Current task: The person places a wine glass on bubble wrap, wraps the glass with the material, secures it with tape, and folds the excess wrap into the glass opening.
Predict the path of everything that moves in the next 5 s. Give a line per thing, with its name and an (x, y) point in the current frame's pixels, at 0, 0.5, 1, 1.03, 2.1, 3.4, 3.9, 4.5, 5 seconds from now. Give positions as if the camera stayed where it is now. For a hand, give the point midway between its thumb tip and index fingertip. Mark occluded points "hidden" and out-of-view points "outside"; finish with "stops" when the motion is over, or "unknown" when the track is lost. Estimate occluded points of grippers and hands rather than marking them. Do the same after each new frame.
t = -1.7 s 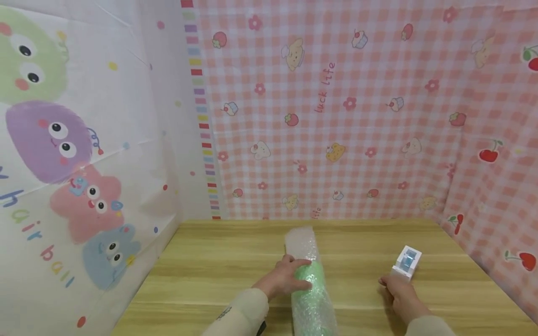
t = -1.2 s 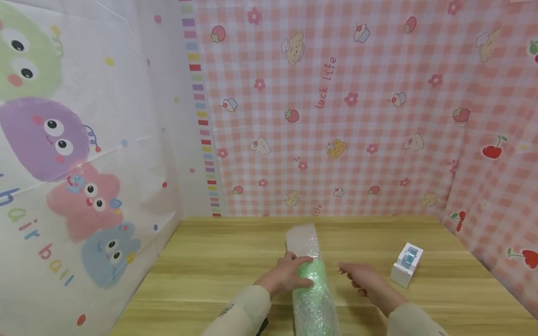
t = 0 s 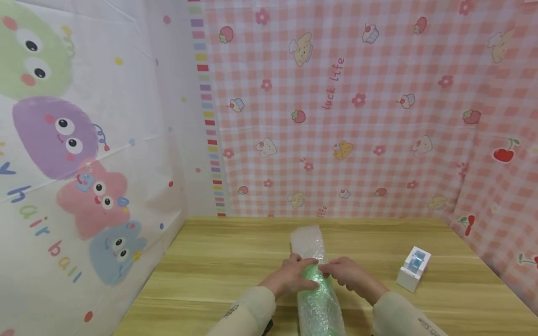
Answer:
green glass in bubble wrap: (316, 283) (317, 283) (316, 282) (316, 282) (314, 283) (310, 282) (307, 265) (304, 249) (306, 251)
left hand: (315, 269) (315, 269) (315, 269) (315, 269) (311, 268) (300, 264) (295, 243) (294, 236) (296, 238)
right hand: (318, 268) (319, 270) (322, 272) (322, 272) (321, 281) (311, 272) (310, 252) (309, 243) (307, 242)

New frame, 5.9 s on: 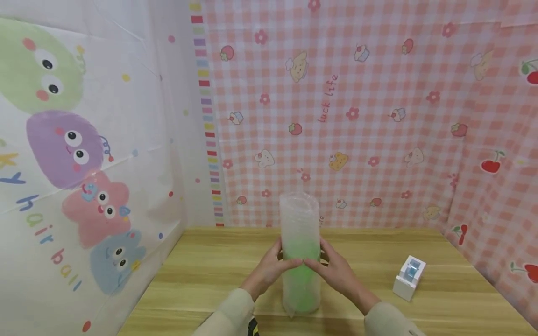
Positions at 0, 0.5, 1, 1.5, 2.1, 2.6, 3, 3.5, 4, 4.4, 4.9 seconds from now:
green glass in bubble wrap: (301, 259) (301, 262) (301, 264) (301, 266) (302, 267) (301, 267) (300, 268) stops

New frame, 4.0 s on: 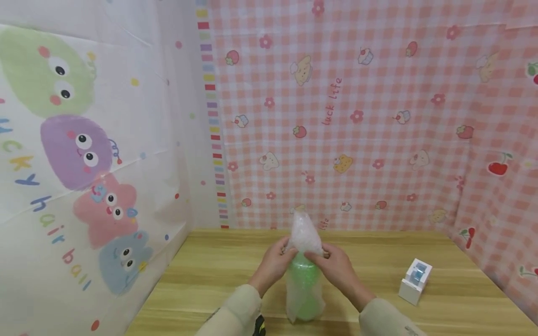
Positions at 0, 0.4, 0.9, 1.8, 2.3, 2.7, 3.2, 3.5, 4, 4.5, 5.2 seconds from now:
left hand: (296, 240) (295, 237) (296, 238) (298, 238) (299, 243) (298, 242) (300, 246) (301, 248) (305, 248) stops

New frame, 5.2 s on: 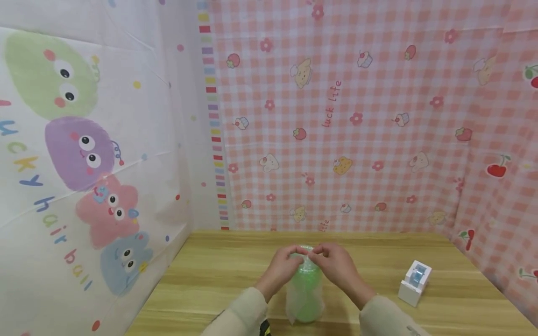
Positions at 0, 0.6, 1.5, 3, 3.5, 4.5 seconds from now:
left hand: (304, 253) (305, 260) (305, 267) (302, 265) (304, 265) (301, 272)
right hand: (308, 251) (308, 253) (310, 269) (308, 266) (307, 275) (308, 278)

